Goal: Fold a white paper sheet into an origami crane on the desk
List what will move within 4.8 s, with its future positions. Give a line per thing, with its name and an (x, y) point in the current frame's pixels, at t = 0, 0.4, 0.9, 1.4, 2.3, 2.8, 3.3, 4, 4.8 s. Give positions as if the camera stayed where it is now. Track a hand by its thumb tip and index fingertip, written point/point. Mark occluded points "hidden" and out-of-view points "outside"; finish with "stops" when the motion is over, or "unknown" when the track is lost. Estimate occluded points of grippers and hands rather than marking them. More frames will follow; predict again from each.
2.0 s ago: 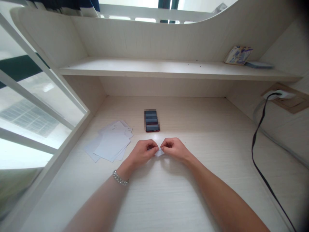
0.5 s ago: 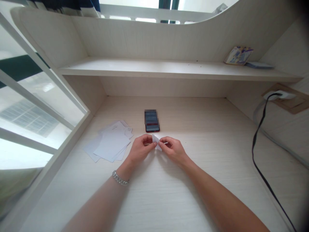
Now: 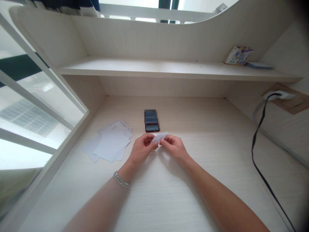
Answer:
folded white origami paper: (159, 138) (157, 142) (157, 141) (158, 144) (158, 145) stops
left hand: (159, 143)/(157, 138) (158, 143)/(158, 140) (156, 142)/(157, 138) (158, 145)/(158, 142) (158, 144)/(157, 142) (158, 146)/(158, 145) (156, 144)/(158, 142) stops
right hand: (161, 141)/(161, 144) (161, 142)/(160, 139) (161, 142)/(158, 139) (161, 144)/(159, 143) stops

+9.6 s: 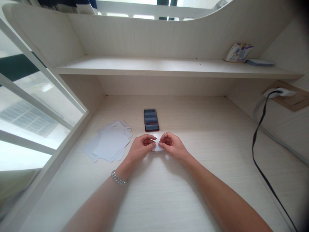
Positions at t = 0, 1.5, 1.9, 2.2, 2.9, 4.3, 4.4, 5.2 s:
folded white origami paper: (157, 145) (156, 145) (157, 139) (155, 136) (157, 141) stops
left hand: (154, 145)/(156, 140) (154, 144)/(155, 139) (154, 140)/(153, 137) (154, 139)/(154, 136) (156, 141)/(157, 138) stops
right hand: (160, 145)/(162, 141) (161, 145)/(162, 141) (165, 138)/(163, 136) (160, 141)/(155, 137) (159, 140)/(158, 141) (159, 144)/(157, 142) stops

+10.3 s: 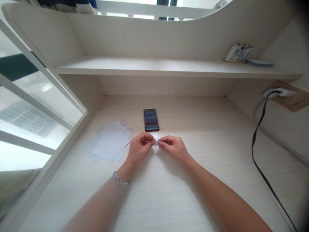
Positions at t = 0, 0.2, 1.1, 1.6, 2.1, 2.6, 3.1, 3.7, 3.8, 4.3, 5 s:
left hand: (155, 142)/(153, 139) (156, 142)/(154, 140) (157, 144)/(154, 140) (156, 143)/(153, 140) (153, 145)/(156, 140) (154, 143)/(152, 138) (154, 143)/(152, 139) (151, 136)/(150, 133) (153, 138)/(151, 132) (158, 143)/(156, 135) (153, 141)/(151, 138)
right hand: (160, 143)/(158, 143) (159, 143)/(158, 143) (162, 146)/(159, 147) (161, 144)/(159, 145) (160, 145)/(159, 147) (160, 144)/(159, 146) (160, 144)/(159, 146) (160, 143)/(160, 145) (161, 141)/(160, 143) (157, 141)/(156, 141) (156, 138)/(154, 134)

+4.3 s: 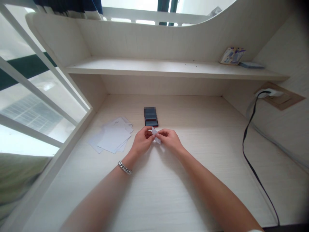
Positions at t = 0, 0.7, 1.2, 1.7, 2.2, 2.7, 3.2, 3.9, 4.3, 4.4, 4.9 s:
folded white origami paper: (156, 135) (154, 132) (153, 130) (153, 129) (154, 128) (156, 127) (156, 128) (157, 128) (156, 129) (155, 129) (154, 133)
right hand: (156, 134)/(156, 135) (155, 132)/(154, 129) (156, 131)/(156, 130) (156, 131)/(156, 131) (156, 131)/(155, 129) (158, 131)/(156, 129) (157, 129)/(157, 129) (158, 129)/(157, 128) (157, 130)/(157, 129) (157, 130)/(156, 129) (156, 131)/(154, 130)

